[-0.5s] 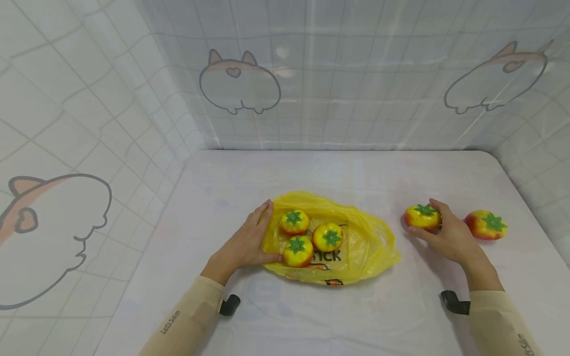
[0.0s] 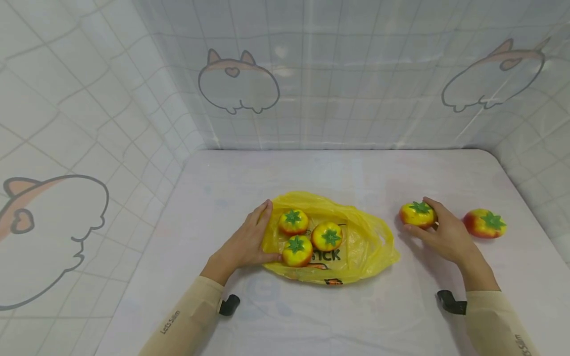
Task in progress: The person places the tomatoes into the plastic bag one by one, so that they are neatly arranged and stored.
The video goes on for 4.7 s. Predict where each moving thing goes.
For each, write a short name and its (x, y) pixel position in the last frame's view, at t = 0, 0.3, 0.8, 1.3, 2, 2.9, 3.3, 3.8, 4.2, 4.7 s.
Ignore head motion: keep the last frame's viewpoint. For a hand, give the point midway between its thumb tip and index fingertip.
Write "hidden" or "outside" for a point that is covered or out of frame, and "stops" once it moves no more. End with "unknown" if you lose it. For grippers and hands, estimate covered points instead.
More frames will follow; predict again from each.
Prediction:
yellow-red tomato with green top: (417, 215) (409, 211) (394, 210) (378, 216) (356, 231) (337, 253) (332, 256) stops
right hand: (410, 214) (401, 209) (387, 208) (369, 215) (346, 231) (328, 253) stops

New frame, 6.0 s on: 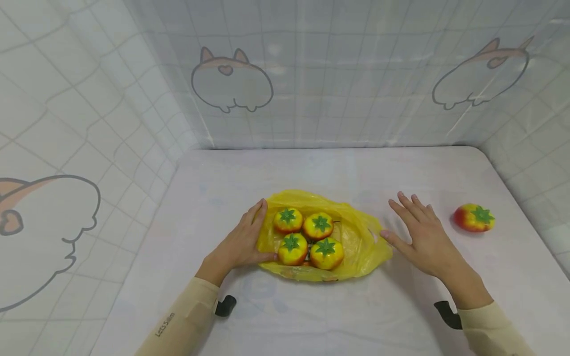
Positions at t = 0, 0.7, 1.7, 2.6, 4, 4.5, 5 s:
yellow-red tomato with green top: (474, 218) (474, 218) (474, 218) (472, 217) (434, 207) (404, 210) (373, 222)
right hand: (381, 219) (429, 211) (454, 212) (468, 214) (424, 207) (392, 212) (363, 225)

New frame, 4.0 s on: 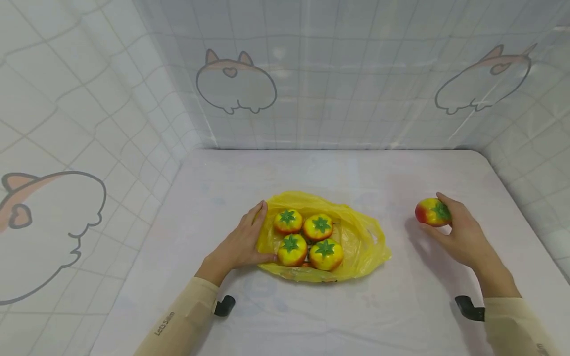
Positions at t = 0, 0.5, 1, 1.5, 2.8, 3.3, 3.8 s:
yellow-red tomato with green top: (433, 212) (403, 213) (372, 225) (354, 234) (350, 238) stops
right hand: (424, 211) (391, 215) (362, 227) (343, 235) (341, 239) (341, 239) (350, 230)

